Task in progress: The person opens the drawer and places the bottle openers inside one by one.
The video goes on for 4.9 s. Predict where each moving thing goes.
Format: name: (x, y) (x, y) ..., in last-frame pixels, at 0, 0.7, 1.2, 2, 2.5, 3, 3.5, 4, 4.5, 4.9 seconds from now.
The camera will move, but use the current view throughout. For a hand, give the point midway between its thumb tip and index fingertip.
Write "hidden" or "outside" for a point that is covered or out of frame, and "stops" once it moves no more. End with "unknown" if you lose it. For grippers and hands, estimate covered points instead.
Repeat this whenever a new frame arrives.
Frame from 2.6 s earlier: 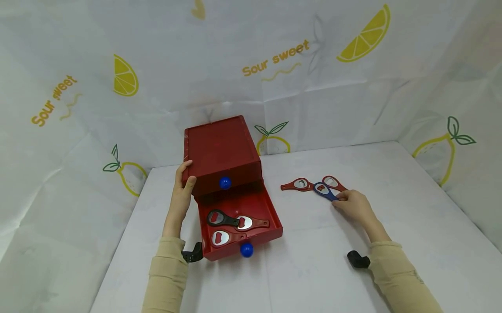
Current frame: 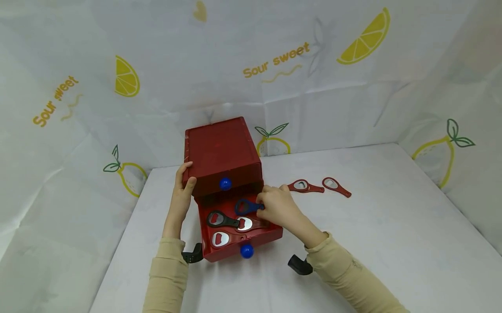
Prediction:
red middle drawer with blue knob: (239, 227) (239, 227) (239, 227) (239, 227) (239, 227) (240, 226) (237, 219) (233, 211) (231, 204) (229, 198)
right hand: (265, 209) (264, 207) (261, 208) (259, 230) (257, 254) (254, 256) (249, 242) (240, 224) (238, 213) (237, 202)

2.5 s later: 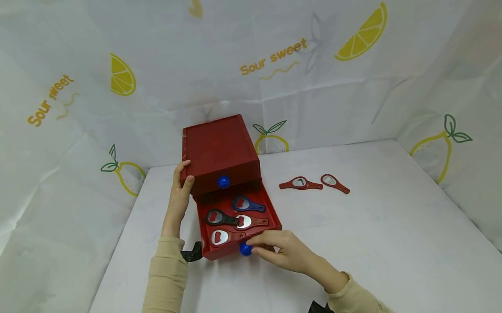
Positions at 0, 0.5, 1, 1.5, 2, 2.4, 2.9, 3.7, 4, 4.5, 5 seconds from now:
red middle drawer with blue knob: (238, 224) (239, 224) (236, 217) (231, 209) (229, 202) (228, 196) stops
left hand: (196, 167) (196, 167) (196, 167) (197, 167) (196, 167) (194, 166) (195, 166) (204, 177) stops
right hand: (257, 251) (253, 254) (248, 240) (239, 222) (237, 211) (236, 200) (235, 199) (236, 197) (240, 203) (240, 209) (239, 212)

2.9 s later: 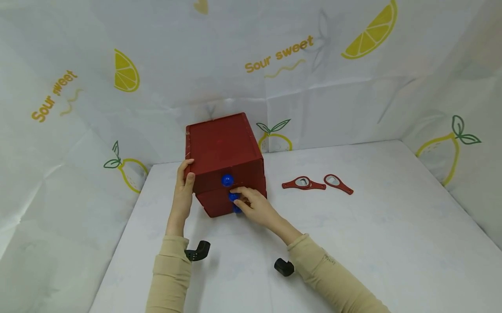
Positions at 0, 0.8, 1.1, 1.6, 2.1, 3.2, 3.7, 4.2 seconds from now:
red bottom drawer with blue knob: (231, 208) (231, 208) (231, 208) (232, 207) (233, 209) (240, 220) (244, 226) (243, 225)
left hand: (198, 165) (207, 176) stops
right hand: (238, 198) (239, 196) (243, 202) (243, 209) (242, 212) (250, 240) (255, 252) (254, 250)

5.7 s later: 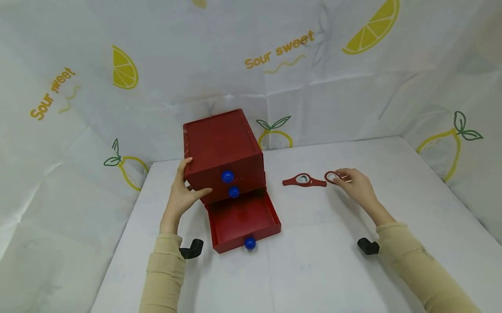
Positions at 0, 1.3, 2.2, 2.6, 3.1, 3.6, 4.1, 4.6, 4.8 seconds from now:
red bottle opener: (337, 179) (336, 181) (277, 197) (252, 211) (238, 221) (239, 226) stops
right hand: (342, 176) (349, 188) (290, 202) (265, 215) (250, 222) (250, 226) (247, 224) (247, 216) (256, 211)

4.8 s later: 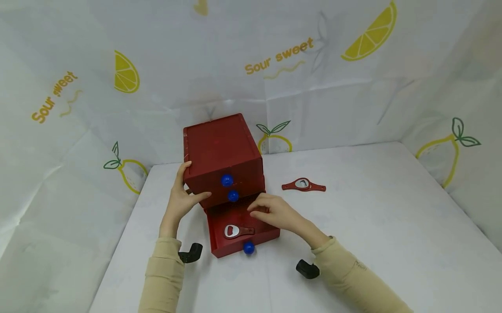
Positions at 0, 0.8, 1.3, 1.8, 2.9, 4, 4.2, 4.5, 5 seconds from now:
red bottle opener: (310, 186) (310, 186) (310, 186) (310, 189) (323, 197) (289, 199) (277, 203) (263, 207) (253, 213)
right hand: (255, 215) (313, 191) (324, 190) (326, 194) (341, 201) (309, 203) (296, 205) (280, 209) (267, 214)

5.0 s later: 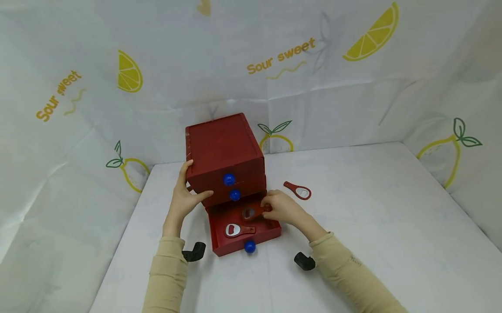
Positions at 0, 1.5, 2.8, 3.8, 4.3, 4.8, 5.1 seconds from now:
red bottle opener: (254, 212) (248, 222) stops
red bottle opener: (298, 190) (298, 190) (298, 190) (298, 191) (292, 192) (265, 206) (256, 210)
right hand: (268, 213) (263, 223) (288, 194) (310, 197) (308, 198) (280, 210) (269, 213)

